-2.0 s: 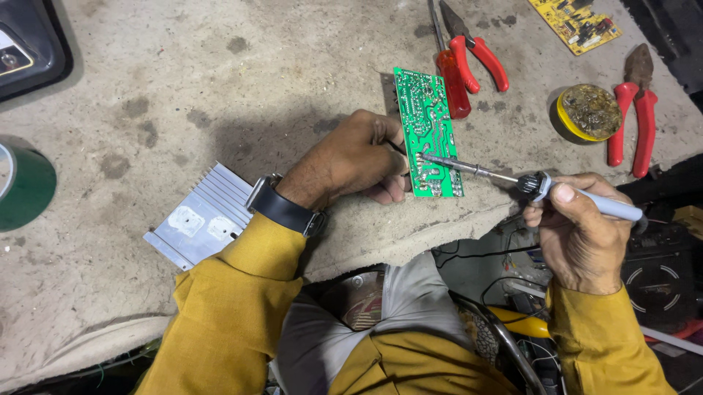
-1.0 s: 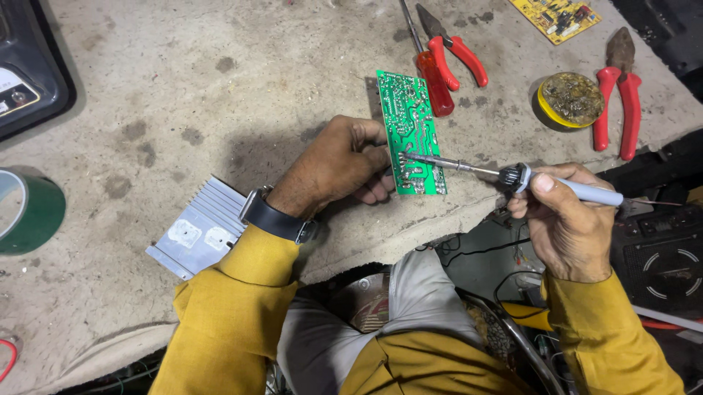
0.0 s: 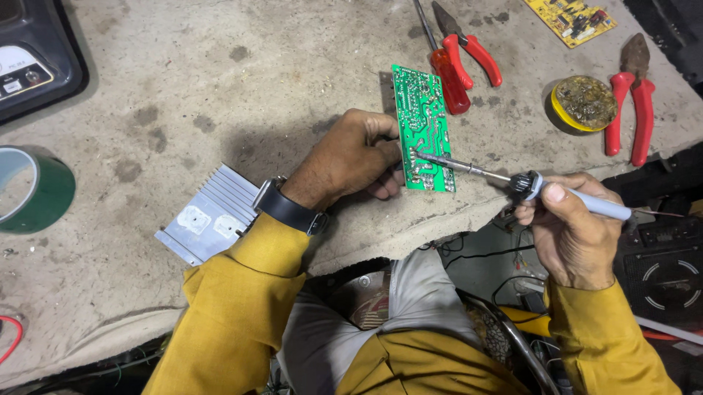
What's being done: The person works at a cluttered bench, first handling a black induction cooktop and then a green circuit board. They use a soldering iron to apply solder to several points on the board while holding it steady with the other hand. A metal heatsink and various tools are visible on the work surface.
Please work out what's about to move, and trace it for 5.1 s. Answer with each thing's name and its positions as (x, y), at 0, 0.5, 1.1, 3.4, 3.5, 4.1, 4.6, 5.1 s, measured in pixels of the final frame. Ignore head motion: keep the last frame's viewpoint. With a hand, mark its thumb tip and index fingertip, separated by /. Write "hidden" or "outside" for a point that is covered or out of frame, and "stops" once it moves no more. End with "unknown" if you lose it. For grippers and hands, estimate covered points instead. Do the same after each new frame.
green circuit board: (423, 128) (423, 129) (424, 129) hidden hidden (429, 144) (415, 132) (414, 135)
soldering iron with grey handle: (525, 185) (521, 193) (519, 197) hidden hidden hidden (638, 187) (677, 197)
right hand: (556, 188)/(544, 193) (551, 201)/(540, 198) (546, 207)/(538, 201) unknown

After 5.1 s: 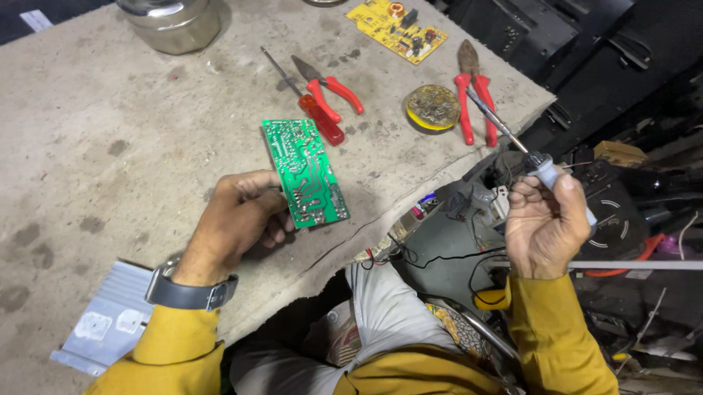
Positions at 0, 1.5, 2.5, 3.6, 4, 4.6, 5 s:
soldering iron with grey handle: (536, 161) (415, 199) (419, 198) (415, 195) (419, 197) (521, 166) (520, 119)
left hand: (282, 200)/(299, 200) (294, 194)/(306, 195) (294, 192)/(305, 191) (296, 191)/(309, 188) (298, 188)/(310, 194) (287, 197)/(306, 195) (287, 196)/(307, 195)
right hand: (564, 182)/(550, 179) (442, 198)/(434, 199) (444, 198)/(437, 199) (440, 193)/(437, 194) (443, 193)/(439, 197) (551, 178)/(542, 175) (541, 121)/(539, 120)

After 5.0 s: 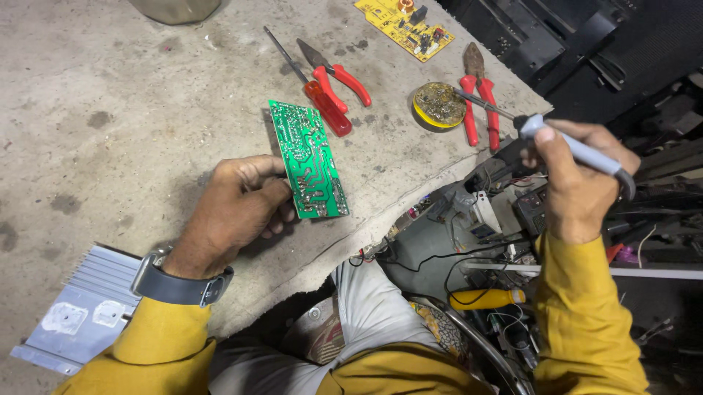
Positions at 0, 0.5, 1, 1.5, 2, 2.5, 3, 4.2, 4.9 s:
soldering iron with grey handle: (527, 125) (503, 161) (415, 192) (417, 192) (415, 197) (414, 193) (412, 193) (414, 197) (415, 200)
right hand: (549, 129)/(544, 128) (532, 170)/(522, 175) (447, 191)/(432, 192) (449, 191)/(435, 197) (446, 197)/(432, 203) (444, 193)/(432, 196) (442, 192)/(427, 194) (436, 214)/(435, 195) (434, 219)/(436, 190)

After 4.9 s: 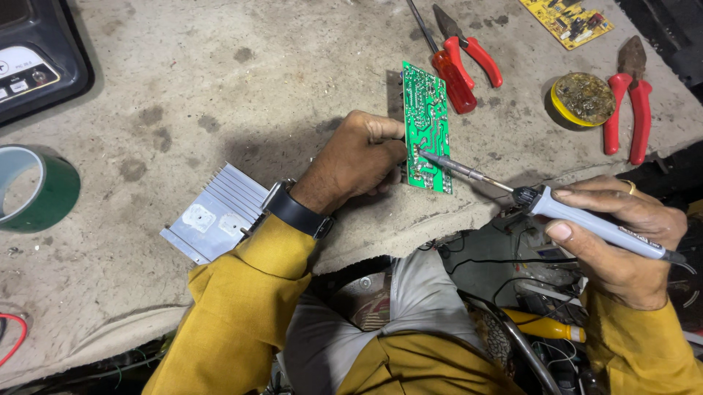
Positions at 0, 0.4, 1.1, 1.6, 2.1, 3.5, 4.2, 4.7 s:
green circuit board: (426, 128) (426, 129) (431, 132) (430, 130) (432, 130) (429, 130) (436, 140) (440, 144)
soldering iron with grey handle: (532, 200) (531, 199) (533, 205) (533, 206) (533, 212) (503, 208) (524, 215) (523, 219)
left hand: (405, 147)/(419, 155) (408, 147)/(422, 157) (406, 158)/(426, 160) (402, 154)/(426, 154) (399, 152)/(428, 151) (402, 149)/(433, 146) (409, 171)/(437, 164) (414, 175)/(434, 161)
right hand: (550, 224)/(561, 194) (552, 223)/(561, 193) (555, 228)/(560, 204) (556, 231)/(563, 201) (557, 237)/(560, 213) (538, 214)/(520, 217) (561, 220)/(537, 220) (561, 229)/(539, 226)

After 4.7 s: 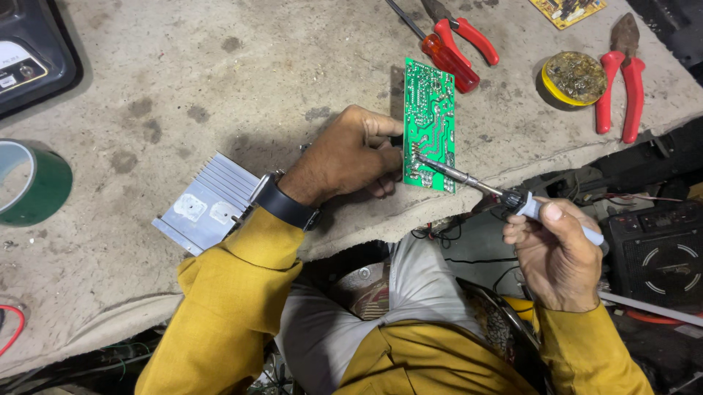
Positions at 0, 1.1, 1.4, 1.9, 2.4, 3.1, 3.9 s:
green circuit board: (429, 126) (435, 122) (436, 121) (433, 153) (421, 106) (422, 114) (426, 108)
soldering iron with grey handle: (516, 202) (527, 209) (525, 207) hidden hidden (654, 184) (526, 205)
left hand: (405, 159)/(425, 144) (413, 158)/(436, 145) (413, 159)/(438, 138) (427, 137)/(434, 104) (408, 144)/(426, 133) (393, 148)/(419, 134) (393, 148)/(422, 131)
right hand: (554, 210)/(533, 208) (564, 219)/(541, 216) (564, 226)/(545, 226) unknown

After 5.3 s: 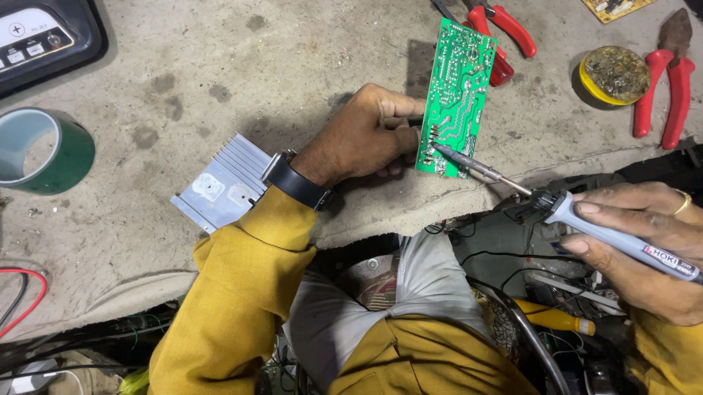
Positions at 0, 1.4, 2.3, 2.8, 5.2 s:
soldering iron with grey handle: (551, 204) (544, 212) (536, 203) (544, 195) hidden
left hand: (422, 138)/(451, 120) (421, 139)/(452, 117) (418, 129)/(450, 113) (417, 125)/(444, 110) (424, 95)/(435, 83)
right hand: (571, 244)/(588, 213) (556, 251)/(577, 217) (548, 242)/(578, 211) (556, 233)/(578, 195) unknown

